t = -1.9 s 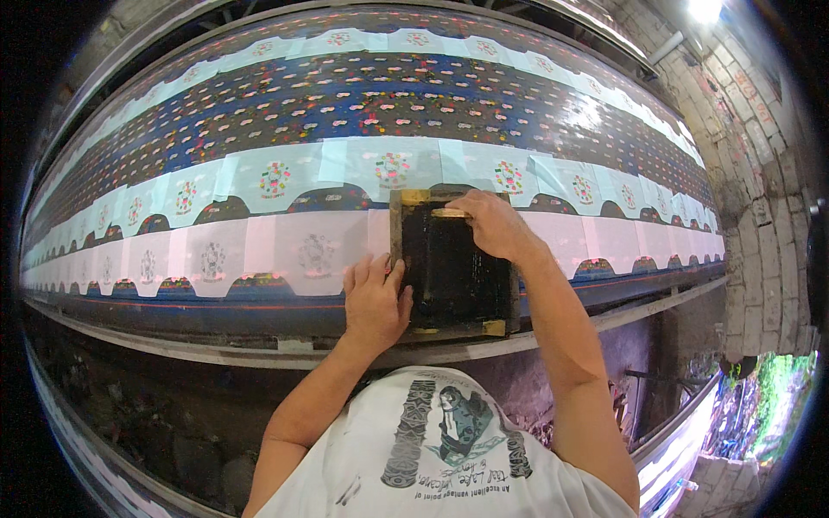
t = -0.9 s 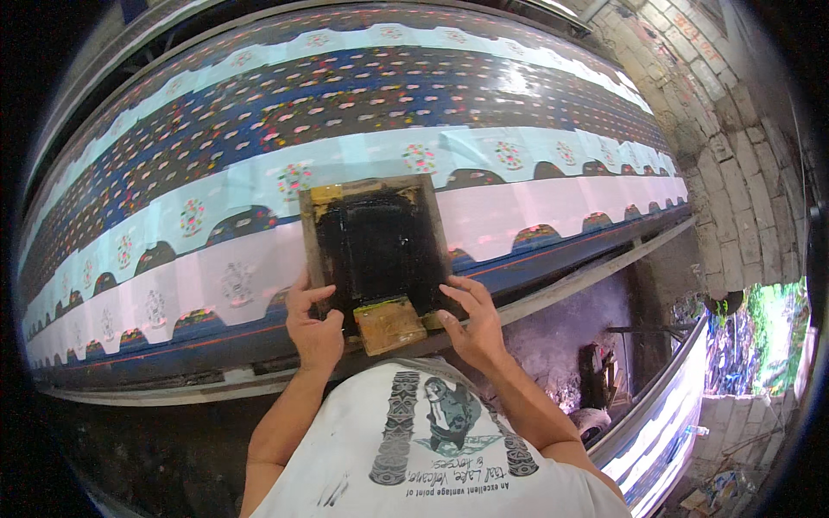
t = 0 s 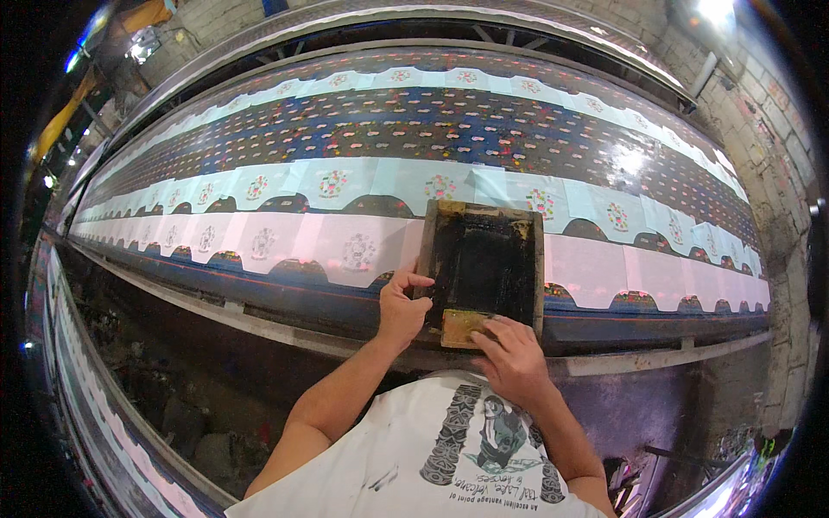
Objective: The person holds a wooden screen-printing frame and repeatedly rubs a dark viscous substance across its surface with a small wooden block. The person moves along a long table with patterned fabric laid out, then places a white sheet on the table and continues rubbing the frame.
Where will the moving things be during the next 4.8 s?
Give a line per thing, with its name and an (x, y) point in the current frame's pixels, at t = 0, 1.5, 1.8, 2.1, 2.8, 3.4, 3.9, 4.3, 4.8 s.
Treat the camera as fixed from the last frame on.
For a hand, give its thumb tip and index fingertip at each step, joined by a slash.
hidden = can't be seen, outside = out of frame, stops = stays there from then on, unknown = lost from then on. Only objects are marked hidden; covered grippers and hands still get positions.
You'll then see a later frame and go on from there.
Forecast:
wooden screen-printing frame: (482, 273) (487, 276) (496, 272) (566, 281) (588, 288) stops
small wooden squeegee block: (469, 329) (470, 330) (487, 333) (558, 336) (584, 338) (628, 295) (612, 300) (578, 304) (589, 289)
left hand: (427, 303)/(431, 284) (433, 309)/(438, 276) (437, 307)/(443, 292) (510, 314)/(518, 304) (543, 322)/(549, 308) (542, 297)/(555, 277) (542, 297)/(554, 279) (533, 296)/(544, 278) (533, 296)/(542, 280)
right hand: (481, 362)/(478, 335) (484, 357)/(473, 330) (538, 346)/(546, 324) (598, 351)/(606, 329) (615, 347)/(623, 329) (626, 313)/(631, 299) (620, 314)/(620, 292) (591, 312)/(579, 296) (596, 295)/(581, 288)

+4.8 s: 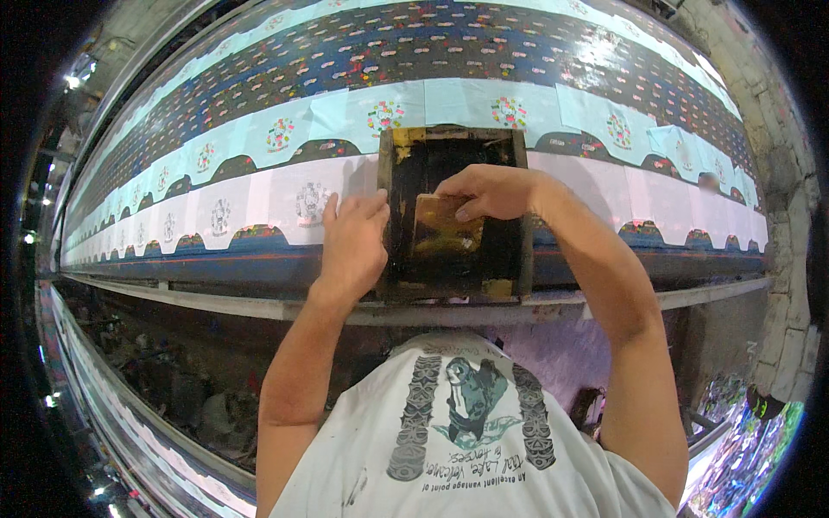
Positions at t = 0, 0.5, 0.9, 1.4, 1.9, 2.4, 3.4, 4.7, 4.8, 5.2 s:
wooden screen-printing frame: (455, 212) (452, 214) (454, 210) (457, 203) (579, 204) (590, 211) (590, 214) (672, 221) stops
small wooden squeegee block: (448, 216) (449, 174) (444, 267) (453, 279) (576, 272) (587, 275) (597, 230) (670, 274) (669, 274) (677, 272)
left hand: (370, 232)/(385, 210) (378, 231)/(385, 214) (397, 246)/(391, 211) (392, 252)/(396, 231) (518, 247)/(522, 232) (541, 251)/(544, 239) (542, 254)/(546, 242) (636, 250)/(641, 243) stops
right hand: (459, 224)/(438, 215) (472, 182)/(443, 171) (459, 287)/(438, 262) (508, 287)/(517, 258) (620, 289)/(628, 262) (616, 297)/(623, 273) (609, 245)/(592, 225) (696, 283)/(697, 265) (695, 283)/(697, 266) (682, 287)/(677, 270)

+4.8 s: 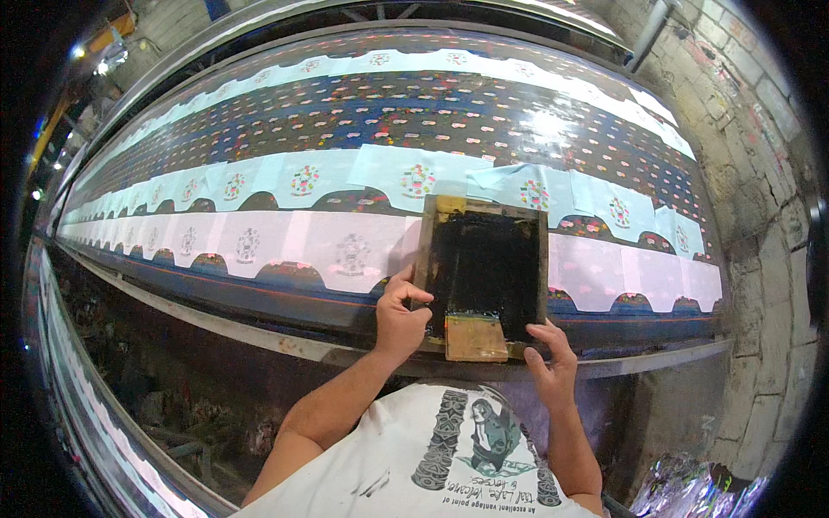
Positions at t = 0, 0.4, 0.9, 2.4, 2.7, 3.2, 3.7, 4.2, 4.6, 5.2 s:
wooden screen-printing frame: (482, 273) (487, 273) (485, 278) (588, 288) (585, 285) (591, 286) (588, 287) (587, 288) (608, 282) (661, 291)
small wooden squeegee block: (475, 338) (475, 335) (495, 230) (581, 342) (578, 339) (599, 300) (594, 276) (590, 340) (601, 341) (659, 336)
left hand: (426, 309)/(428, 300) (432, 312)/(432, 304) (438, 312)/(442, 308) (537, 317)/(544, 306) (538, 318)/(543, 307) (547, 320)/(552, 314) (545, 325)/(551, 321) (542, 324)/(548, 318) (560, 319)/(566, 309) (627, 322)/(633, 316)
right hand: (524, 353)/(530, 331) (489, 355)/(472, 333) (517, 237)/(494, 221) (614, 354)/(621, 334) (606, 357)/(614, 336) (621, 304)/(604, 294) (612, 285)/(595, 268) (592, 368)/(590, 344) (630, 351)/(637, 331) (679, 345)/(685, 331)

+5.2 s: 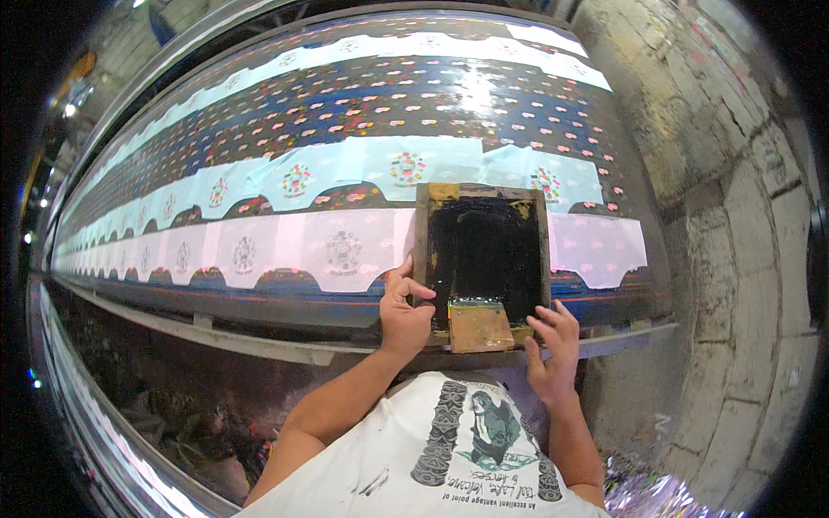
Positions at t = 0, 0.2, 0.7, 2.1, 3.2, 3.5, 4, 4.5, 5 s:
wooden screen-printing frame: (481, 263) (483, 263) (484, 265) (517, 252) (601, 261) (602, 264) (601, 264) (597, 264) (646, 257)
small wooden squeegee block: (479, 326) (479, 326) (484, 254) (514, 321) (608, 313) (606, 245) (604, 245) (602, 317) (650, 315)
left hand: (429, 304)/(428, 298) (431, 305)/(430, 300) (425, 291)/(426, 277) (456, 301)/(458, 282) (562, 301)/(565, 293) (562, 302)/(568, 294) (562, 303)/(568, 299) (558, 301)/(561, 294) (617, 317)/(614, 310)
right hand: (524, 341)/(529, 321) (490, 359)/(487, 334) (509, 259)/(485, 251) (560, 330)/(567, 305) (621, 326)/(611, 308) (626, 249)/(612, 236) (623, 255)/(606, 239) (609, 339)/(601, 317) (686, 263)/(674, 247)

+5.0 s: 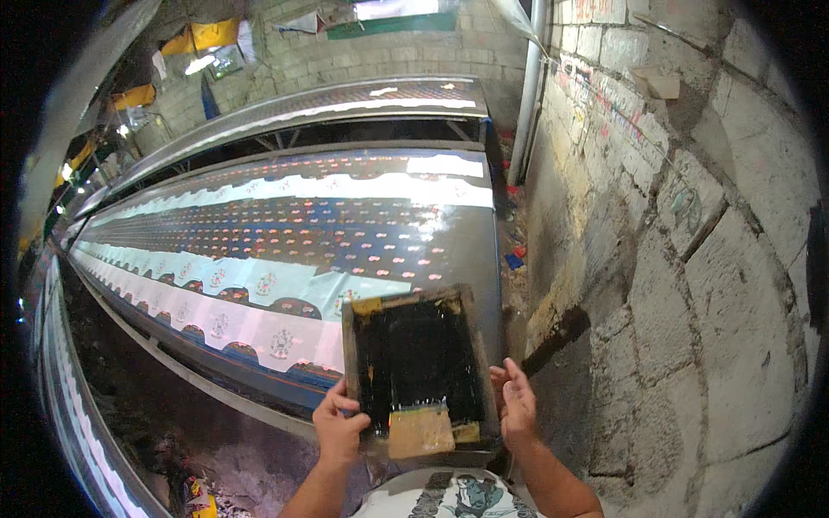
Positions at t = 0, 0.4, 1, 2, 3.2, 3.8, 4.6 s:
wooden screen-printing frame: (417, 369) (391, 407) (383, 412) (405, 364) (436, 247) (446, 194) (466, 153)
small wooden squeegee block: (420, 430) (416, 469) (445, 451) (468, 395) (484, 270) (488, 207) (497, 163)
left hand: (368, 419)/(351, 407) (364, 471)/(345, 466) (400, 482)/(388, 484) (433, 434)/(428, 437) (453, 291)/(447, 290) (467, 216)/(465, 214) (477, 172)/(477, 168)
right hand: (504, 382)/(499, 364) (465, 389)/(438, 402) (439, 364)/(421, 386) (442, 316)/(433, 345) (469, 222)/(460, 239) (468, 180)/(463, 195) (487, 141)/(480, 152)

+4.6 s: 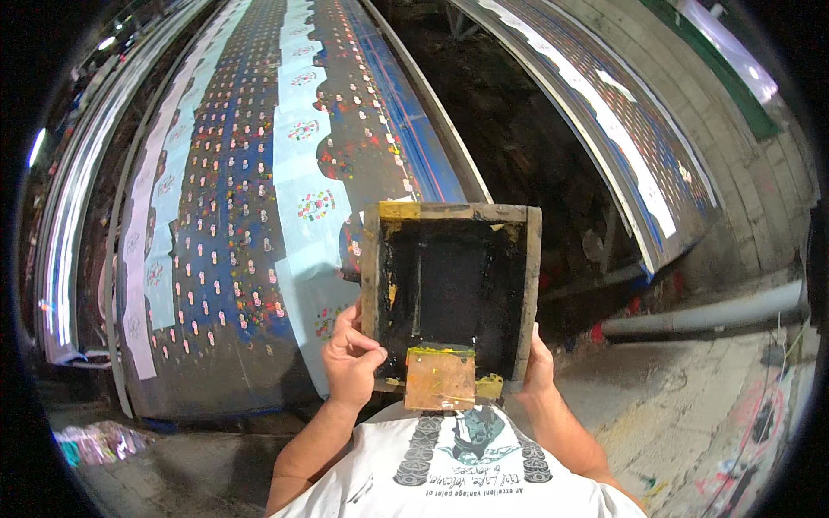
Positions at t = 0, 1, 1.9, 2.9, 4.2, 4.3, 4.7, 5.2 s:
wooden screen-printing frame: (449, 298) (533, 240) (440, 308) (496, 379) (381, 420) (361, 420) (237, 380) (160, 317)
small wooden squeegee block: (440, 378) (561, 297) (512, 309) (551, 345) (449, 399) (430, 404) (294, 385) (205, 334)
left hand: (382, 349)/(373, 350) (513, 300)/(517, 302) (489, 362)/(489, 369) (556, 403)/(543, 425) (446, 455)/(423, 474) (423, 461)/(401, 480) (284, 440)/(256, 448) (185, 380)/(163, 382)
right hand: (531, 324)/(499, 317) (575, 223)/(556, 233) (455, 229)/(449, 257) (482, 298)/(475, 327) (381, 203)/(375, 193) (381, 207)/(375, 196) (394, 211)/(390, 202) (404, 210)/(405, 203)

